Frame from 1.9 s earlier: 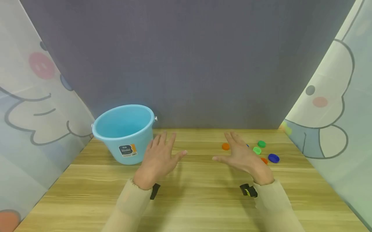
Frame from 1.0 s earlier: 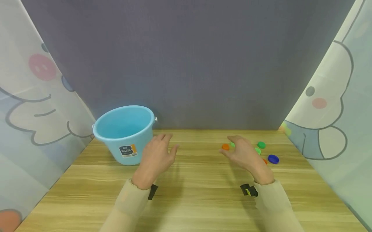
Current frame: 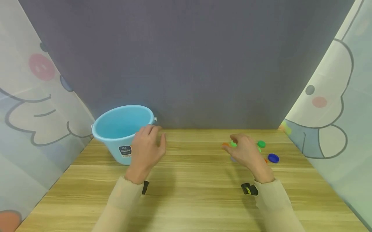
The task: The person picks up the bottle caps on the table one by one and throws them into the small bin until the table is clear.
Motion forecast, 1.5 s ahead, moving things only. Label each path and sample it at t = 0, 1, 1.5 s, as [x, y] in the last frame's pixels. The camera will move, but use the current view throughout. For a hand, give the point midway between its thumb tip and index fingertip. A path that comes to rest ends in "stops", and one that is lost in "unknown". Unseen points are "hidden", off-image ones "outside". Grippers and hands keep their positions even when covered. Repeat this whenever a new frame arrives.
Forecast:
left hand: [160, 133] [139, 130] [136, 134]

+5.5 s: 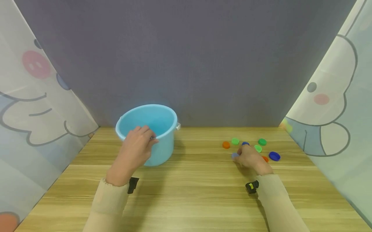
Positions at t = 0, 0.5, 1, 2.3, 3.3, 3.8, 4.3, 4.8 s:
light blue plastic bucket: [148, 135] [149, 135] [152, 136] [159, 136] [164, 137] [167, 137] [169, 137] [170, 138]
pale lavender bottle cap: [235, 155] [236, 155] [236, 153] [235, 150] [234, 147] [233, 144] [232, 143] [231, 142]
left hand: [153, 142] [155, 142] [157, 143] [163, 144] [169, 145] [171, 146] [174, 147] [175, 148]
right hand: [238, 159] [238, 159] [238, 156] [237, 153] [237, 149] [235, 146] [234, 145] [233, 143]

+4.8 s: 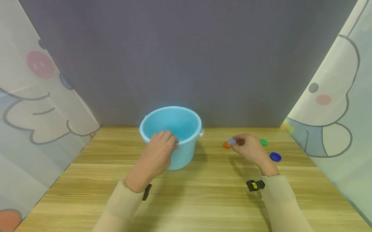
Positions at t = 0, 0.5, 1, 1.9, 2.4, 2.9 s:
light blue plastic bucket: [171, 137] [174, 138] [176, 139] [179, 139] [180, 140] [182, 140]
pale lavender bottle cap: [231, 142] [231, 140] [232, 138] [233, 135] [233, 133] [234, 132]
left hand: [176, 147] [178, 149] [179, 150] [181, 152] [183, 152] [184, 153]
right hand: [234, 143] [234, 141] [233, 139] [235, 138] [235, 136] [236, 135]

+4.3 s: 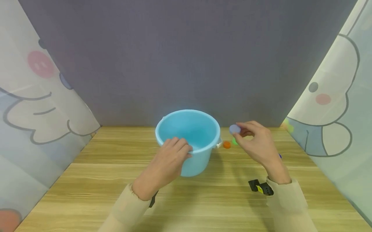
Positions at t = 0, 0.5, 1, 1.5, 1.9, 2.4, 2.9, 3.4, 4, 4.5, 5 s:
light blue plastic bucket: [188, 142] [191, 144] [193, 144] [195, 146] [196, 146] [197, 147] [198, 148] stops
pale lavender bottle cap: [235, 130] [234, 129] [232, 129] [230, 129] [227, 130] [223, 131] [220, 132] [217, 133] [216, 133] [212, 145] [207, 157]
left hand: [190, 156] [192, 158] [194, 159] [197, 161] [197, 162] [198, 163] [199, 164] stops
right hand: [237, 131] [237, 131] [234, 131] [233, 131] [229, 133] [225, 133] [222, 135] stops

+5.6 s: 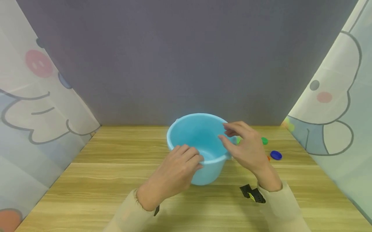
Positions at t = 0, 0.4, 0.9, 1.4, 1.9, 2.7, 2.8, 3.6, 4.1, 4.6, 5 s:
right hand: [223, 133] [230, 131] [239, 129] [246, 131] [251, 135] [265, 141] [267, 142] [276, 147] [279, 151] [281, 155] [282, 160]

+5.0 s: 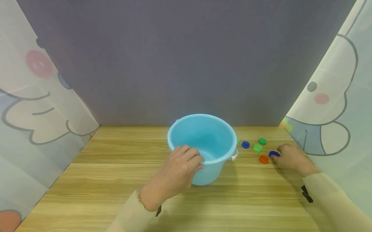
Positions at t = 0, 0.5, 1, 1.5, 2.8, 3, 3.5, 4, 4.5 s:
large dark blue bottle cap: [274, 155] [274, 155] [274, 154] [273, 154] [261, 148] [258, 147] [247, 144] [244, 142] [242, 141]
right hand: [280, 159] [279, 161] [279, 161] [277, 161] [264, 151] [260, 150] [250, 146] [246, 144] [244, 142]

